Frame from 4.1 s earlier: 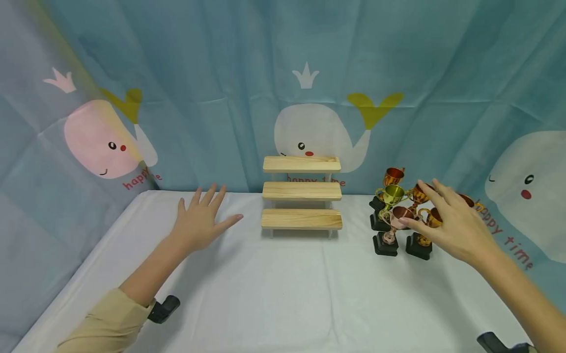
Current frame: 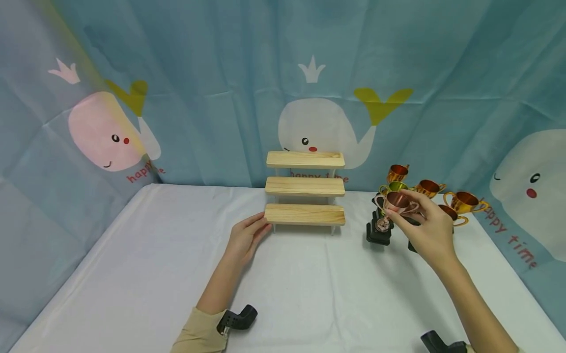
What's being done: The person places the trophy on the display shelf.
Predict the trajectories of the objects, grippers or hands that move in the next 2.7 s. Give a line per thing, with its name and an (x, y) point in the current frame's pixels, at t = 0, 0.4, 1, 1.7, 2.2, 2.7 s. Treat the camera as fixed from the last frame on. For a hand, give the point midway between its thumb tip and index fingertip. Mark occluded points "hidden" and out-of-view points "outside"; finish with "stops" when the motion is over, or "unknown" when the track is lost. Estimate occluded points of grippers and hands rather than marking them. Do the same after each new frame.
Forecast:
rose-gold trophy: (388, 217) (380, 206) (364, 187) (342, 165) (330, 152) (319, 143)
right hand: (391, 203) (383, 190) (365, 169) (340, 145) (328, 131) (313, 121)

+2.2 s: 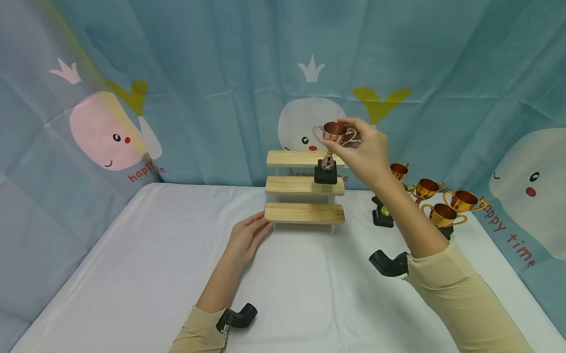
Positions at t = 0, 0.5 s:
rose-gold trophy: (330, 151) (319, 143)
right hand: (327, 130) (312, 121)

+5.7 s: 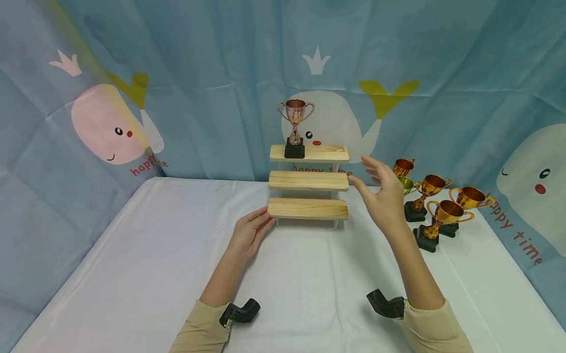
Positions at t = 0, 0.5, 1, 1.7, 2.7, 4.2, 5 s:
yellow-gold trophy: (402, 192) (402, 192) (402, 192) (402, 192) (394, 202) (391, 200) (385, 192)
right hand: (352, 167) (366, 173) (384, 173) (397, 174) (395, 180) (394, 179) (389, 172)

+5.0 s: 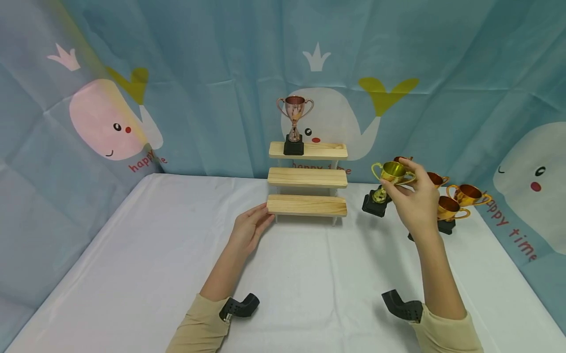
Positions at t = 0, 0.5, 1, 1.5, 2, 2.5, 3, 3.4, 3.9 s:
yellow-gold trophy: (384, 187) (379, 186) (369, 174) (360, 159) (351, 147) (344, 137) (337, 127) (333, 125) (332, 125)
right hand: (387, 169) (381, 168) (369, 153) (361, 137) (351, 125) (343, 113) (335, 102) (330, 101) (328, 101)

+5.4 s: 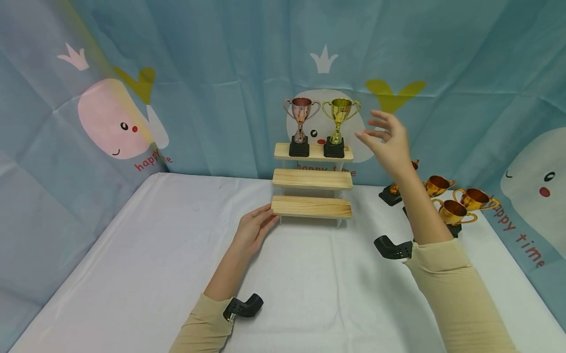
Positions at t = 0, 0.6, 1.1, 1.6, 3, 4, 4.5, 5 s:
right hand: (361, 119) (378, 139) (410, 157) (432, 174) (471, 196) (446, 208) stops

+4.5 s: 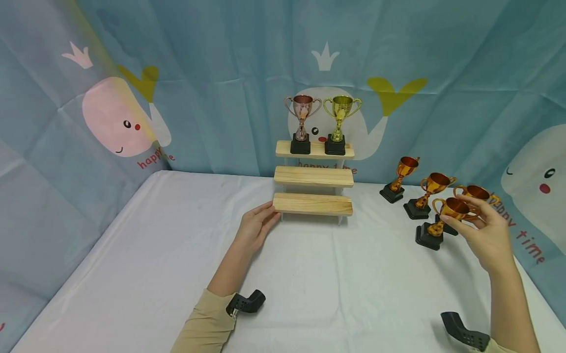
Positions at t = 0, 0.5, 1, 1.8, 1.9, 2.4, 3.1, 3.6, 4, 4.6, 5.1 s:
orange-bronze trophy: (441, 223) (437, 219) (423, 218) (403, 211) (401, 210) (389, 200) (364, 178) (346, 169) (335, 163) (319, 155) (307, 153)
right hand: (446, 204) (443, 201) (430, 200) (408, 194) (405, 192) (392, 180) (363, 156) (342, 147) (331, 141) (313, 134) (299, 133)

